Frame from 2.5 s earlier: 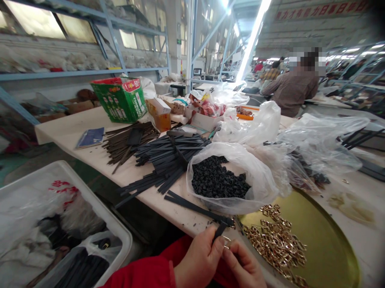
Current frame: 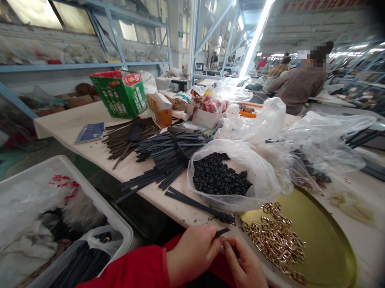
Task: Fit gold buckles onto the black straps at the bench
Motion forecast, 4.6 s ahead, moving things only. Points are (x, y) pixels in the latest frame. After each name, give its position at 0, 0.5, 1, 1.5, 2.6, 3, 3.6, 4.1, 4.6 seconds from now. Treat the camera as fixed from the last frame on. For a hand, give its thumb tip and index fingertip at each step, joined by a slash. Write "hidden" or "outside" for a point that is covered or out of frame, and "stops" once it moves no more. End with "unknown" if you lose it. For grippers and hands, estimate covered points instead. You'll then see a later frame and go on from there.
black strap: (217, 234) (216, 235) (215, 233) (213, 235) (212, 232) (211, 232) (209, 237) stops
gold buckle: (222, 239) (221, 238) (222, 238) (218, 237) (221, 244) (220, 246) (216, 245) stops
right hand: (224, 245)/(220, 250) (223, 241)/(220, 244) (218, 244)/(215, 243) (221, 239)/(217, 238) (224, 246)/(220, 249) (223, 244)/(222, 253) (219, 246)/(218, 255) (218, 249)/(216, 262) (218, 248)/(216, 259)

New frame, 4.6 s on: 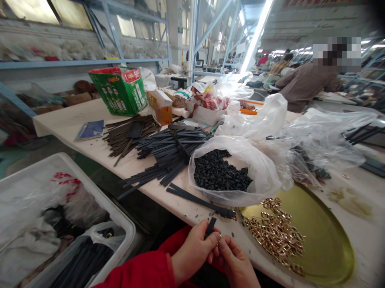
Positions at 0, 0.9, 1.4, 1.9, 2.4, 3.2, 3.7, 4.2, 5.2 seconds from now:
black strap: (209, 230) (201, 246) (202, 248) (212, 240) (211, 239) (214, 239) (214, 239) (217, 241) (210, 212)
gold buckle: (218, 239) hidden hidden (220, 239) (220, 239) (218, 236) (218, 237) (215, 239) (212, 211)
left hand: (220, 234)/(218, 235) (214, 246)/(217, 249) (215, 250)/(219, 250) (219, 242)/(220, 249) (217, 245)/(217, 250) (215, 245)/(216, 255) (216, 246)/(215, 249) (216, 244)/(212, 248) (208, 214)/(209, 217)

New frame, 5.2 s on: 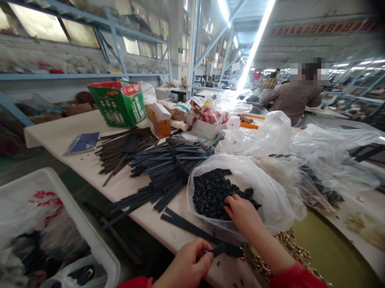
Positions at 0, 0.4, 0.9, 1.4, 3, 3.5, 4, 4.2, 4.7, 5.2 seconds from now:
black strap: (214, 253) (212, 244) (216, 276) (225, 286) outside outside outside outside outside outside
gold buckle: (216, 257) (214, 241) (220, 271) (223, 285) outside outside outside outside outside outside
small black keeper loop: hidden (227, 238) (230, 271) (227, 287) outside outside outside outside outside outside
left hand: (211, 257)/(213, 260) (214, 246)/(213, 254) (219, 283)/outside outside/(230, 285) outside outside outside outside outside outside
right hand: (228, 205)/(226, 205) (233, 234)/(227, 230) (236, 273)/(226, 259) (232, 287)/(227, 282) unknown

